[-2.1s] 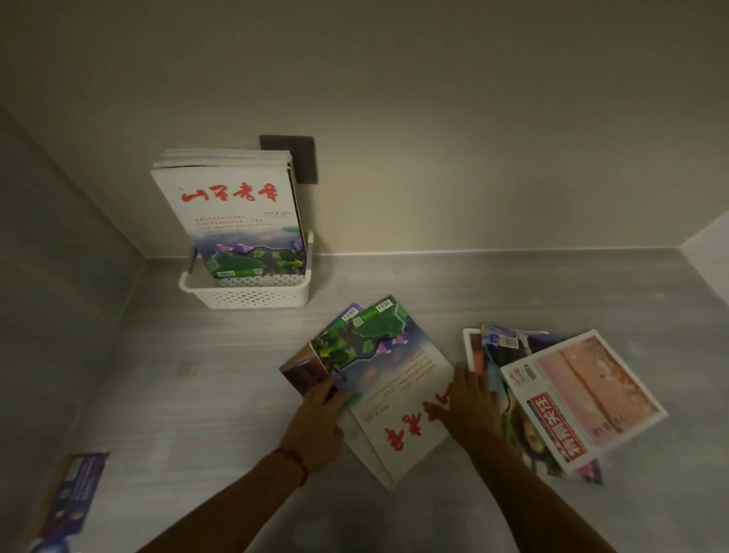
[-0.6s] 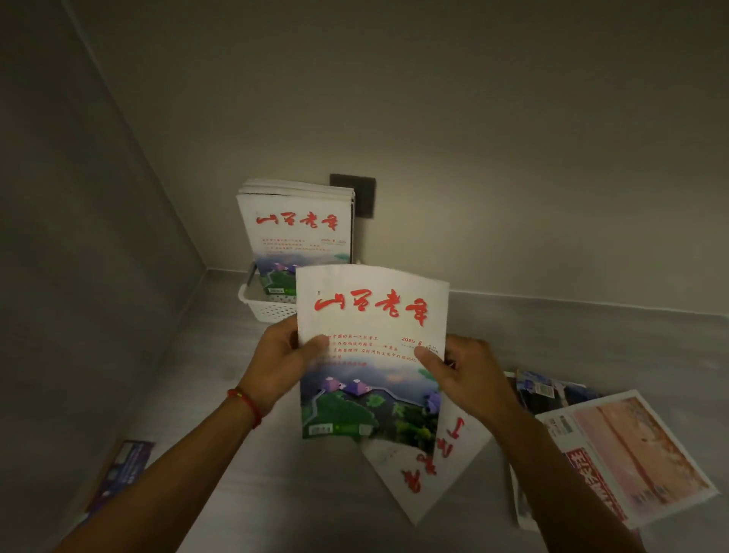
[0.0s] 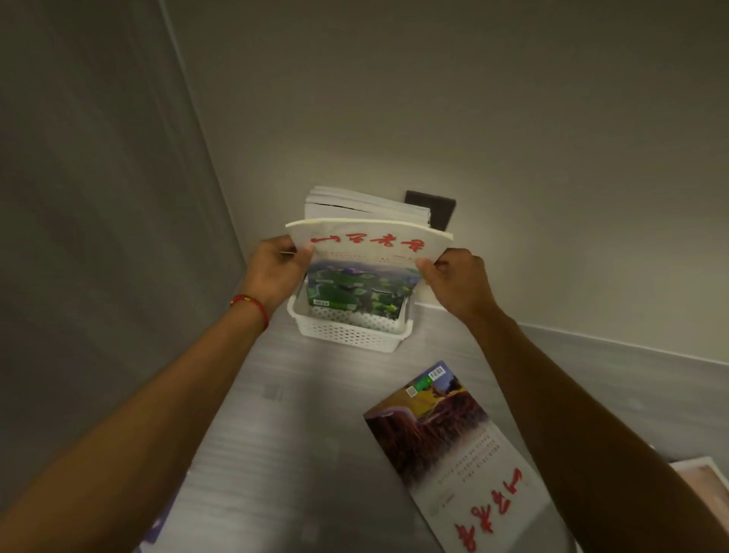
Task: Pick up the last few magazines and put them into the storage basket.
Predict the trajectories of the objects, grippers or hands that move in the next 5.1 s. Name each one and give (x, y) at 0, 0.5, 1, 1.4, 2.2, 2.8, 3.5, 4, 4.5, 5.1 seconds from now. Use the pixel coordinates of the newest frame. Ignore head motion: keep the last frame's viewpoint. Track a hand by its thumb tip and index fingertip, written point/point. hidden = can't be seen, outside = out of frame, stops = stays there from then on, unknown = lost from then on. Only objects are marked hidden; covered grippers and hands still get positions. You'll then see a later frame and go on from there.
white magazine with brown forest cover: (469, 468) (469, 468) (469, 468) (448, 465) (525, 423) (398, 368) (356, 254) (358, 269) (359, 274) (359, 274)
magazine with pink-orange field cover: (700, 490) (700, 490) (700, 490) (700, 490) (700, 490) (700, 490) (700, 490) (700, 490) (700, 490) (691, 535)
left hand: (311, 248)/(314, 242) (312, 255)/(313, 253) (348, 336)/(349, 305) (409, 480)/(431, 442) (505, 392)/(504, 368) (343, 332)/(354, 320) (300, 250)/(304, 258) (309, 261)/(311, 265) (392, 367)/(404, 335) outside/(616, 535)
right hand: (421, 262)/(424, 253) (413, 280)/(410, 273) (496, 470)/(518, 445) (512, 477)/(518, 465) outside/(717, 338) (464, 364)/(460, 349) (415, 247)/(412, 258) (407, 277)/(401, 273) (515, 419)/(509, 402) outside

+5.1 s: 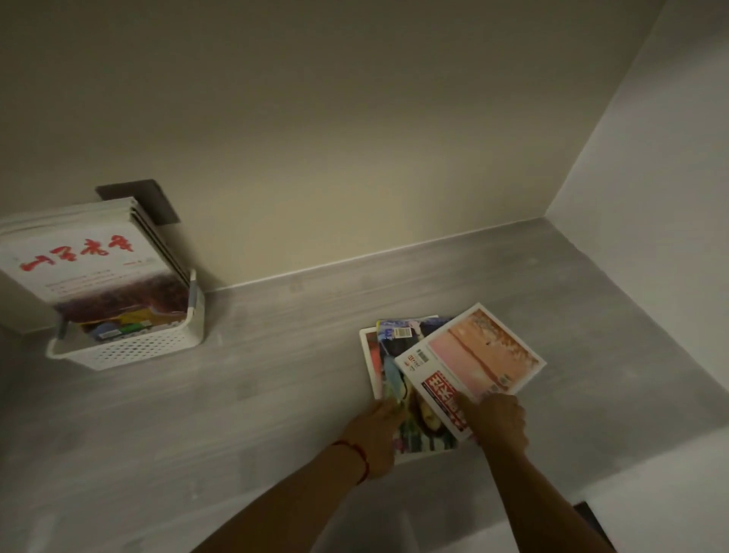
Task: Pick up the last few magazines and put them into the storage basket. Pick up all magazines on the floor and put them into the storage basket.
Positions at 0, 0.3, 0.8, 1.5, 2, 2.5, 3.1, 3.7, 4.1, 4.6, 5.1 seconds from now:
magazine with pink-orange field cover: (469, 367) (465, 363) (403, 375) (134, 334) (68, 279) (107, 289) (96, 288) stops
magazine with woman in blue on cover: (415, 388) (415, 388) (415, 388) (415, 388) (415, 388) (415, 388) (415, 388) (415, 388) (428, 363) (320, 358) (109, 358)
left hand: (391, 442)/(402, 397) (385, 451)/(401, 409) (378, 350)/(377, 304) (49, 329)/(69, 315) outside/(13, 296) (43, 305)/(42, 302) (136, 381)/(141, 350) (321, 481)/(336, 436) (336, 414)/(337, 371) (271, 343)/(277, 350) (76, 384)/(92, 377)
right hand: (455, 393)/(498, 406) (485, 393)/(504, 378) (409, 337)/(401, 329) (173, 312)/(170, 320) (100, 253)/(115, 262) (142, 277)/(145, 273) (293, 358)/(285, 342) (427, 424)/(481, 406) (474, 363)/(466, 353) (346, 284)/(347, 254) (187, 415)/(172, 414)

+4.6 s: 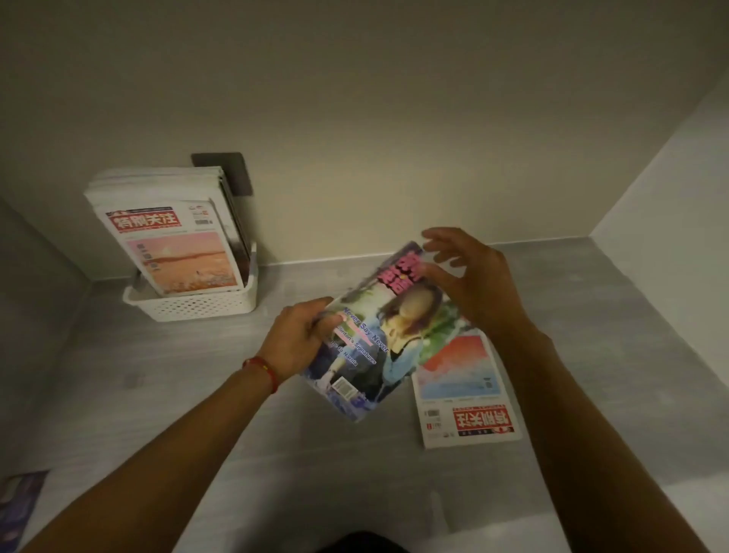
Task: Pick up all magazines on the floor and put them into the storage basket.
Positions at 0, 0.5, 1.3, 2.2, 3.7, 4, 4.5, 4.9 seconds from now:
magazine with woman in blue on cover: (385, 331) (219, 308) (196, 237) (211, 258) (167, 247) stops
magazine with red and blue sky cover: (462, 385) (462, 385) (462, 385) (462, 385) (434, 376) (335, 340) (175, 283) (133, 224)
left hand: (338, 312)/(342, 319) (161, 325)/(173, 321) (100, 251)/(103, 253) (132, 266)/(131, 257) (409, 346)/(419, 324) (302, 321)/(309, 310) (117, 269)/(129, 261) (84, 230)/(95, 229)
right hand: (421, 265)/(425, 238) (258, 365)/(244, 363) (200, 239)/(204, 245) (224, 273)/(221, 251) (444, 330)/(443, 331) (417, 275)/(414, 268) (232, 279)/(231, 276) (187, 214)/(197, 221)

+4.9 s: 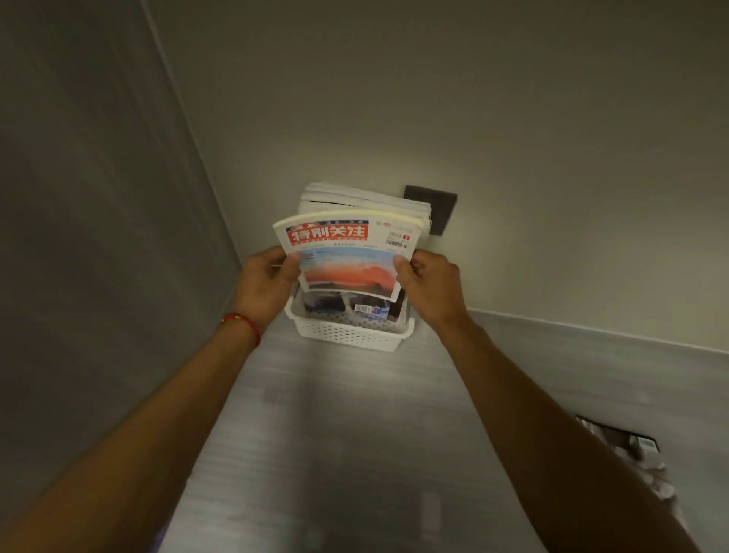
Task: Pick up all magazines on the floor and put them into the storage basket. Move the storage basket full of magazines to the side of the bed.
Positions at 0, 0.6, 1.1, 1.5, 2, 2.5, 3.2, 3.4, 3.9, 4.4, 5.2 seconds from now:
magazine with red and blue sky cover: (349, 257) (349, 272) (363, 289) (363, 289) (363, 289) (363, 289) (363, 289) (363, 289) (363, 289) hidden hidden
black-bordered magazine with illustrated girl: (638, 473) (638, 473) (638, 473) (638, 473) (636, 489) (575, 453) (379, 305) (359, 272) (350, 284) (349, 281) (355, 283)
left hand: (300, 252)/(311, 254) (310, 287)/(319, 271) (446, 454)/(457, 412) (491, 540)/(509, 494) (588, 495)/(598, 435) (559, 433)/(552, 431) (327, 314)/(339, 306) (304, 277)/(312, 281) (307, 274)/(310, 274) (313, 278)/(316, 264) (327, 291)/(321, 272)
right hand: (397, 255)/(396, 260) (391, 304)/(389, 283) (610, 502)/(612, 486) outside (728, 546)/outside (658, 418)/(654, 391) (423, 358)/(418, 336) (405, 283)/(401, 282) (387, 286)/(383, 292) (369, 295)/(385, 279) (372, 288)/(392, 272)

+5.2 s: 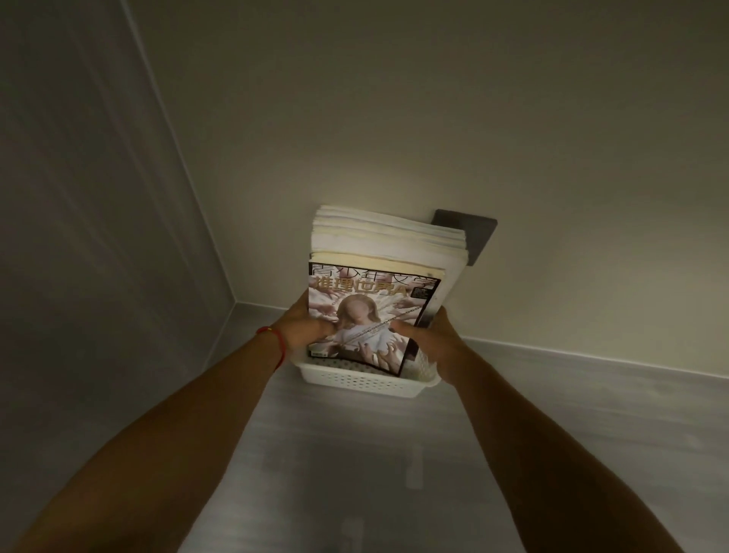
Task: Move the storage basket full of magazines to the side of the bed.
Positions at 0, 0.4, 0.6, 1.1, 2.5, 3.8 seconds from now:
black-bordered magazine with illustrated girl: (367, 317) (365, 328) (364, 356) (312, 499) outside outside
white perforated storage basket: (364, 374) (367, 388) (371, 420) outside outside outside
stack of white magazines: (388, 236) (383, 245) (375, 271) (290, 427) outside outside
left hand: (337, 330)/(329, 307) (339, 347)/(320, 314) (341, 383)/(306, 336) outside/(249, 528) outside outside
right hand: (392, 327)/(413, 307) (391, 337)/(411, 315) (389, 363)/(407, 333) (346, 481)/(346, 417) outside/(80, 535) outside

